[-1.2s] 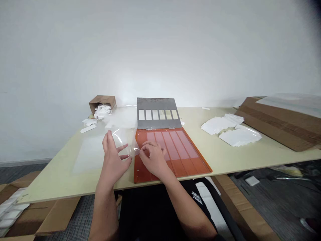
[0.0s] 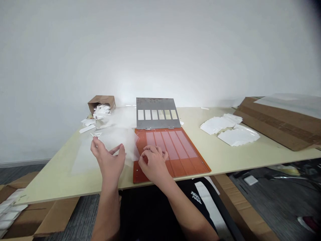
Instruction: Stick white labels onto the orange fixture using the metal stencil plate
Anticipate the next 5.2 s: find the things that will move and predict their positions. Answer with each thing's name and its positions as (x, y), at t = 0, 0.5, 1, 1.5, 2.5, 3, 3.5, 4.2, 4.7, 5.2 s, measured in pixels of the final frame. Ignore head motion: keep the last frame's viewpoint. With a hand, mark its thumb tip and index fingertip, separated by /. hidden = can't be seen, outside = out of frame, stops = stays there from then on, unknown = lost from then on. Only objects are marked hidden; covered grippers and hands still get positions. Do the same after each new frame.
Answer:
clear plastic backing film: (113, 142) (112, 145) (110, 145) (102, 149) (99, 151) stops
left hand: (124, 145)/(97, 133) (121, 144)/(93, 133) (121, 144)/(91, 134) (112, 148)/(85, 134) (142, 159)/(145, 156) (141, 156)/(143, 152) (140, 154)/(142, 151) (140, 154)/(142, 150) (140, 154)/(141, 150) (145, 156)/(143, 146)
right hand: (143, 158)/(142, 161) (146, 159)/(144, 162) (151, 163)/(149, 167) (151, 165)/(147, 160) unknown

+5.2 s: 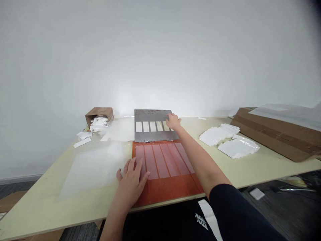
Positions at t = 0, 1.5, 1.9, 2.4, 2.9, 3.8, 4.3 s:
metal stencil plate: (155, 125) (167, 150) (167, 164) (166, 166) (166, 168) stops
left hand: (143, 172)/(141, 161) (146, 172)/(125, 156) (143, 175)/(136, 157) (142, 189)/(139, 155) (132, 170)/(124, 151) (139, 166)/(133, 149) (139, 166)/(132, 148)
right hand: (167, 119)/(166, 116) (163, 154)/(171, 146) (164, 183)/(172, 170) (168, 184)/(171, 173) (168, 184)/(171, 174) unknown

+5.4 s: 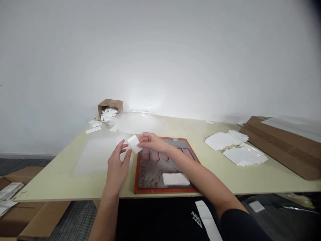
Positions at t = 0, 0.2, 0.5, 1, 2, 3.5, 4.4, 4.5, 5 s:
stack of white labels: (134, 143) (133, 148) (138, 153) (140, 152) (134, 150) stops
left hand: (131, 149)/(126, 142) (132, 151)/(132, 147) (136, 153)/(136, 146) (136, 152)/(137, 145) (129, 150)/(126, 142) stops
right hand: (137, 146)/(139, 142) (137, 150)/(137, 145) (142, 149)/(140, 147) (144, 147)/(143, 149) (150, 144)/(150, 144) (148, 146)/(149, 145) stops

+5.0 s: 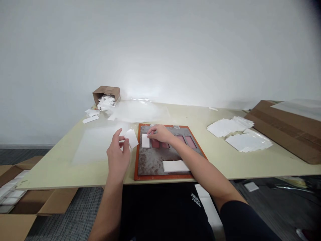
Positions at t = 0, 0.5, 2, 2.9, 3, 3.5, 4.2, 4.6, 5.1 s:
white label: hidden hidden hidden hidden hidden (138, 143) (155, 139) stops
left hand: (127, 139)/(122, 130) (127, 139)/(121, 130) (128, 139)/(123, 130) (131, 139)/(127, 130) stops
right hand: (148, 137)/(148, 136) (148, 136)/(148, 135) (146, 140)/(147, 137) (143, 134)/(140, 131) (142, 134)/(138, 132) (141, 137)/(144, 137) (156, 134)/(158, 133) stops

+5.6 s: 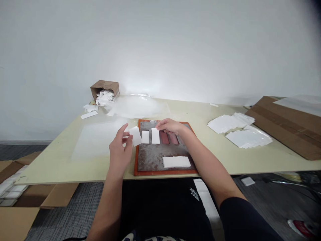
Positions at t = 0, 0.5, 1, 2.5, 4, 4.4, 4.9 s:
stack of white labels: (135, 136) (135, 136) (135, 136) (138, 138) (145, 140) stops
left hand: (132, 135)/(127, 125) (132, 135)/(127, 125) (132, 136)/(127, 125) (136, 136)/(136, 130) (140, 140)/(144, 134) stops
right hand: (156, 131)/(158, 129) (156, 131)/(158, 129) (157, 131)/(156, 129) (145, 136)/(142, 135) (165, 131)/(165, 129) stops

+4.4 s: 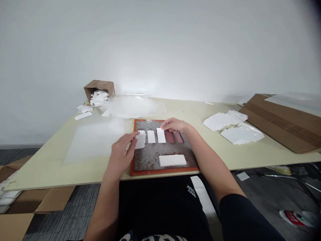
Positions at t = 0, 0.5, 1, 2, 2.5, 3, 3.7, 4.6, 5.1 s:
white label: hidden hidden hidden hidden hidden hidden (142, 139) (170, 134) (171, 135)
right hand: (161, 131)/(162, 129) (161, 131)/(161, 130) (161, 132)/(161, 131) (160, 132)/(160, 130) (145, 139)/(143, 139) (145, 138)/(142, 138) (146, 142)/(143, 138) (171, 127)/(170, 127) (172, 128)/(171, 129)

